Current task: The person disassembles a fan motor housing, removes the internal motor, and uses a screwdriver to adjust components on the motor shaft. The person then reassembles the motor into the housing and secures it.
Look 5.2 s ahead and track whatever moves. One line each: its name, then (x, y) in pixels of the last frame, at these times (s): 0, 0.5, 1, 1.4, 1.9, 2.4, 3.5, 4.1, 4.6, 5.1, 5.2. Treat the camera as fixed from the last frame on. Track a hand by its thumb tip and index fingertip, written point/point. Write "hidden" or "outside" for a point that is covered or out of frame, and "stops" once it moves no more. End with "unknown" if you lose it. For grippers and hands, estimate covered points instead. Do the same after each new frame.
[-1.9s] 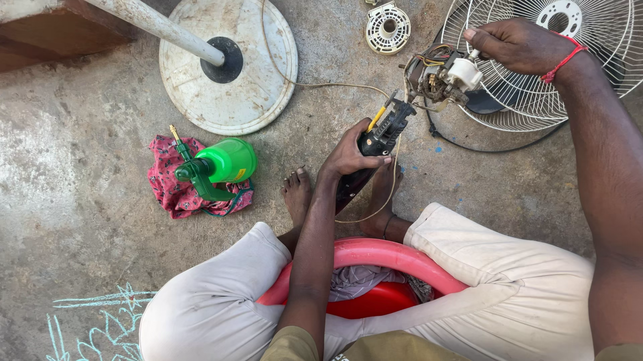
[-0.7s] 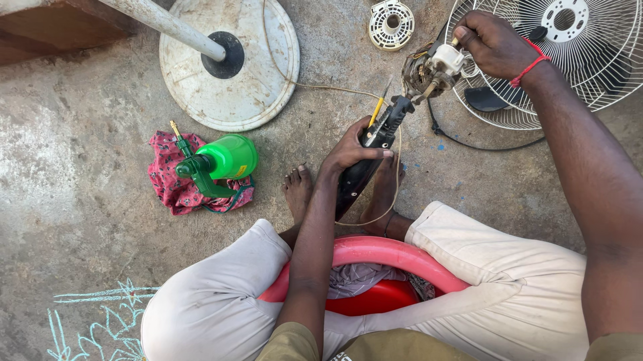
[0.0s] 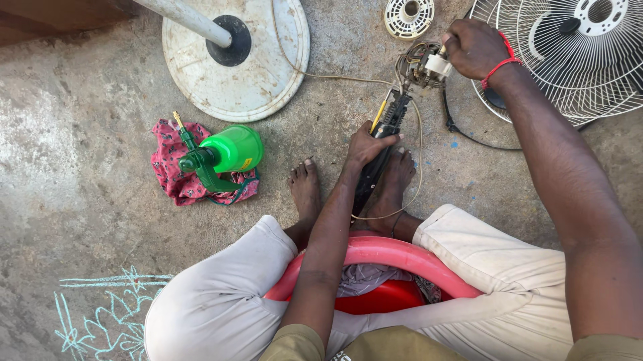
fan motor with black neck housing: (394, 112) (391, 113) (394, 117) (394, 116) (389, 116) (393, 120) (395, 124) (403, 128) stops
green-handled screwdriver with yellow shaft: (379, 114) (375, 114) (380, 115) (380, 115) (376, 116) (379, 121) (381, 125) (390, 127) (386, 124) (389, 127) (389, 128)
left hand: (401, 139)/(379, 128) (397, 139)/(377, 128) (396, 145)/(374, 133) (395, 146)/(373, 132) (390, 147)/(374, 129) (392, 151)/(373, 129) (392, 155)/(382, 133) (397, 161)/(388, 137) stops
right hand: (447, 36)/(454, 41) (437, 49)/(450, 51) (453, 62)/(463, 67) (457, 64)/(475, 80) (430, 50)/(444, 61) (432, 58)/(444, 66) (423, 46)/(435, 55) (435, 52)/(435, 50) (423, 54)/(440, 61) (435, 58)/(442, 63) (440, 60)/(438, 57)

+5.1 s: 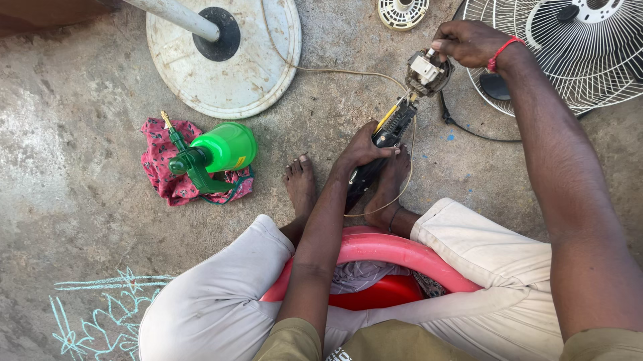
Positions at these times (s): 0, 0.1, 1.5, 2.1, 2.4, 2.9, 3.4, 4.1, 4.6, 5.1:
fan motor with black neck housing: (400, 119) (399, 122) (401, 120) (400, 116) (383, 107) (374, 103) (379, 102) (385, 72) (373, 79) (371, 101)
green-handled screwdriver with yellow shaft: (387, 117) (387, 119) (388, 116) (385, 115) (370, 105) (356, 103) (345, 101) (340, 104) (354, 120) (334, 117)
left hand: (397, 154)/(384, 132) (398, 155)/(384, 131) (400, 153)/(385, 131) (399, 146)/(382, 125) (384, 123)/(378, 124) (371, 115)/(367, 115) (350, 112)/(355, 114) (357, 123)/(344, 111) (381, 144)/(348, 116) (325, 133)/(326, 123)
right hand: (433, 45)/(441, 51) (438, 48)/(436, 45) (443, 41)/(446, 38) (444, 39)/(441, 30) (433, 50)/(432, 40) (379, 114)/(378, 126) (362, 143)/(358, 131) (366, 105)/(366, 100) (375, 98)/(364, 102) (357, 129)/(370, 130)

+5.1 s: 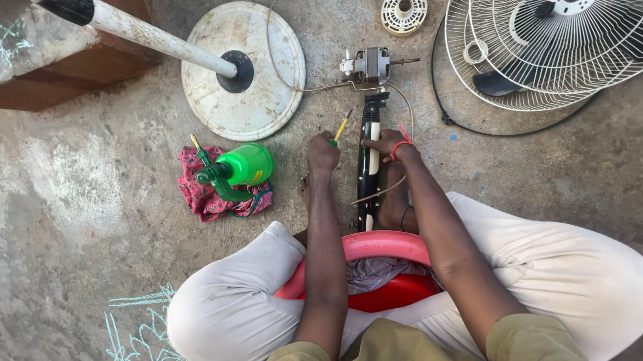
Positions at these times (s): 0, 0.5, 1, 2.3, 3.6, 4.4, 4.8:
fan motor with black neck housing: (372, 118) (369, 120) (372, 136) (366, 113) (372, 118) (369, 133) (373, 120)
green-handled screwdriver with yellow shaft: (339, 133) hidden hidden hidden (417, 80) (366, 89) (328, 113)
left hand: (332, 147)/(332, 139) (369, 84)/(369, 83) (385, 91)/(387, 78) (412, 95)/(402, 88) (373, 132)/(361, 112) (366, 118)/(367, 107) (328, 135)/(328, 118)
right hand: (362, 143)/(376, 144) (380, 114)/(384, 96) (382, 112)/(386, 101) (392, 99)/(399, 94) (401, 88)/(404, 84) (369, 104)/(364, 93) (359, 150)/(386, 133)

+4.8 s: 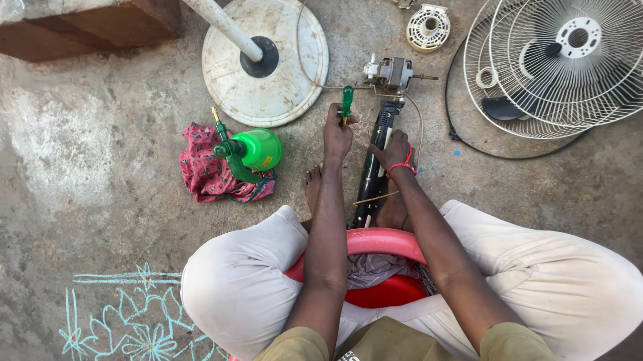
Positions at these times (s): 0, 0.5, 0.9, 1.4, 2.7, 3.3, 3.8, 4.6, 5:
fan motor with black neck housing: (385, 121) (385, 118) (383, 98) (405, 87) (407, 132) (407, 132) (407, 132) (407, 132) (422, 93)
green-handled screwdriver with yellow shaft: (347, 106) (355, 124) (352, 122) (385, 122) (371, 98) (420, 86) (431, 93) (435, 98) hidden
left hand: (343, 128)/(346, 111) (373, 141)/(354, 133) (379, 142)/(356, 124) (393, 139)/(377, 118) (378, 105)/(375, 84) (426, 91)/(435, 78) (427, 104)/(451, 82) (420, 106)/(448, 90) (425, 109)/(422, 98)
right hand: (368, 149)/(395, 135) (371, 141)/(383, 136) (375, 125)/(377, 115) (399, 121)/(392, 106) (418, 119)/(412, 111) (428, 109)/(421, 96) (426, 114)/(423, 105) (424, 115)/(422, 110) (405, 122)/(418, 114)

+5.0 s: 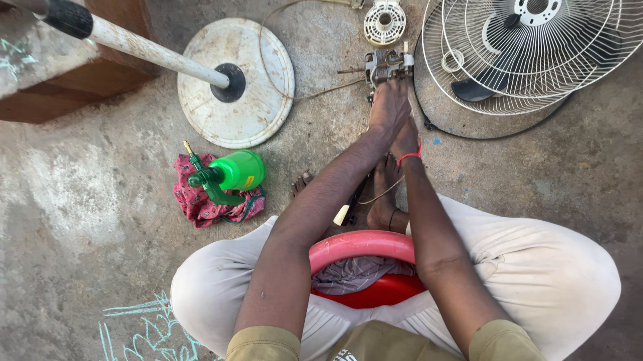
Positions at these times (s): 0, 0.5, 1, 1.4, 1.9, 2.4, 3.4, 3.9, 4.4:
fan motor with black neck housing: (372, 100) (370, 98) (366, 143) (363, 151) (366, 138) (365, 118) (349, 211) (349, 211) (374, 101)
left hand: (393, 110)/(388, 99) (389, 106)/(380, 103) (385, 99)/(376, 99) (387, 100)/(379, 99) (378, 101)/(368, 104) (387, 107)/(381, 106) (385, 99)/(383, 101) (391, 94)/(385, 99) (401, 89)/(394, 87)
right hand: (381, 124)/(394, 113) (369, 128)/(372, 123) (365, 130)/(363, 121) (360, 128)/(366, 112) (360, 135)/(368, 131) (368, 120)/(382, 112) (400, 146)/(407, 141) (418, 103)/(421, 103) (368, 137)/(378, 135)

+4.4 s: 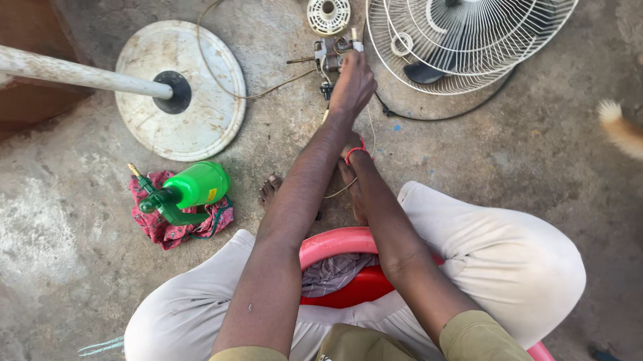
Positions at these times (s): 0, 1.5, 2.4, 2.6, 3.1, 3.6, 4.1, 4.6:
fan motor with black neck housing: (328, 98) (331, 106) (335, 104) (332, 98) (341, 119) (327, 49) (341, 123) (331, 52)
left hand: (353, 84)/(346, 83) (355, 85)/(354, 89) (354, 85)/(350, 86) (348, 78)/(340, 78) (345, 83)/(334, 82) (342, 79)/(340, 85) (336, 86)/(327, 85) (340, 79)/(330, 89)
right hand: (329, 135)/(338, 131) (319, 133)/(340, 120) (313, 138)/(340, 122) (319, 135)/(345, 123) (323, 135)/(351, 119) (321, 135)/(347, 113) (319, 136)/(352, 115) (321, 133)/(347, 113)

